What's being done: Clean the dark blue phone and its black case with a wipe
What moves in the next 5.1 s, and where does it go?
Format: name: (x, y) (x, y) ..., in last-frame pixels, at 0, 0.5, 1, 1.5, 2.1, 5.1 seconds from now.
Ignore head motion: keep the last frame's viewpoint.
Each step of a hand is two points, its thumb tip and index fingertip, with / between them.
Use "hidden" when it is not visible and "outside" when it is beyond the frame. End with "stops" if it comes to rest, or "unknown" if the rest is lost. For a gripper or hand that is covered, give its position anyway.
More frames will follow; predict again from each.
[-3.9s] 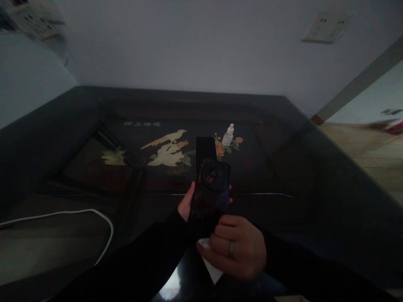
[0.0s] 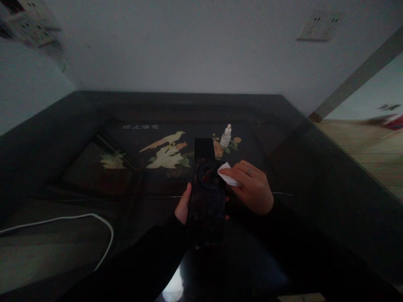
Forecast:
white wipe: (227, 174) (212, 164) (226, 188) (219, 164) (221, 162) (217, 168)
right hand: (227, 176)/(219, 172) (210, 166)/(205, 164) (227, 188)/(218, 186) (217, 165)/(212, 164) (217, 167)/(210, 163) (216, 172)/(209, 171)

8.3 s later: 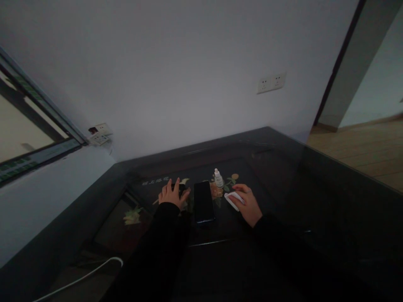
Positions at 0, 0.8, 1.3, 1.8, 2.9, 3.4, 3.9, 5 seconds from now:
dark blue phone: (203, 202) (203, 209) (197, 226) (204, 231) (206, 232) (206, 231) (209, 234) (209, 237)
white wipe: (234, 200) (218, 203) (234, 198) (227, 199) (228, 196) (229, 194) (208, 198) (208, 205)
left hand: (189, 192)/(180, 180) (195, 195)/(195, 189) (184, 211)/(196, 203) (189, 216)/(200, 204) (192, 218)/(202, 205) (192, 219)/(202, 205) (193, 216)/(203, 207) (190, 216)/(203, 209)
right hand: (230, 196)/(229, 196) (215, 195)/(214, 198) (230, 192)/(233, 195) (226, 196)/(225, 193) (229, 192)/(229, 191) (225, 195)/(224, 192) (212, 208)/(200, 197) (208, 228)/(196, 217)

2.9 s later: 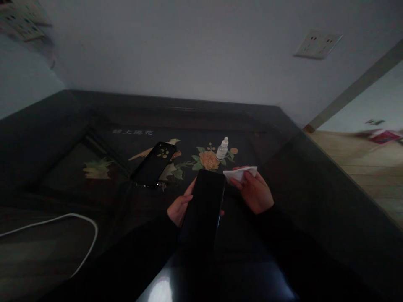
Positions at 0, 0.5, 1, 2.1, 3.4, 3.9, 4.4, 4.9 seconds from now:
white wipe: (240, 174) (244, 172) (217, 172) (212, 180) (211, 184) (203, 234) (205, 228) (218, 182)
left hand: (194, 194)/(202, 177) (194, 195)/(202, 177) (194, 191)/(201, 179) (185, 187)/(200, 180) (187, 190)/(199, 181) stops
right hand: (245, 171)/(243, 169) (239, 173)/(236, 169) (219, 186)/(207, 170) (210, 206)/(196, 191) (210, 210)/(197, 195) (215, 240)/(196, 225) (217, 236)/(198, 222) (219, 205)/(205, 191)

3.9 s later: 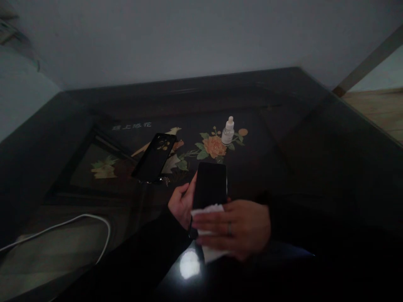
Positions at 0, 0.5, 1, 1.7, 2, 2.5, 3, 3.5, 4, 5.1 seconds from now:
white wipe: (210, 232) (213, 226) (224, 172) (218, 235) (222, 194) (232, 162) (232, 169) (231, 177) (219, 186) (201, 221)
right hand: (225, 237)/(202, 222) (227, 234)/(204, 220) (227, 199)/(209, 184) (234, 238)/(209, 224) (236, 214)/(213, 200) (238, 178)/(219, 164) unknown

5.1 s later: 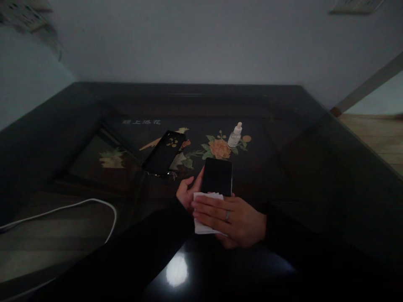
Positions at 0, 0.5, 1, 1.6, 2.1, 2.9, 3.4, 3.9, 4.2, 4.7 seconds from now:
dark blue phone: (215, 192) (212, 193) (216, 193) (219, 192) (217, 200) (218, 197) (216, 196) (213, 192) (211, 194) (210, 193)
white wipe: (208, 212) (231, 230) (225, 224) (212, 220) (232, 162) (235, 159) (232, 166) (217, 224) (232, 169) (228, 198)
left hand: (195, 180)/(212, 172) (194, 174)/(208, 165) (195, 176)/(210, 167) (196, 176)/(214, 168) (198, 179)/(214, 167) (197, 178)/(214, 168) (196, 178)/(211, 166) (195, 175)/(208, 165) stops
right hand: (217, 235)/(197, 218) (238, 260)/(215, 234) (233, 266)/(207, 234) (224, 236)/(201, 217) (232, 188)/(218, 169) (235, 183)/(220, 166) (233, 189)/(218, 172) (233, 242)/(207, 223) (233, 192)/(218, 175) (237, 217)/(217, 199)

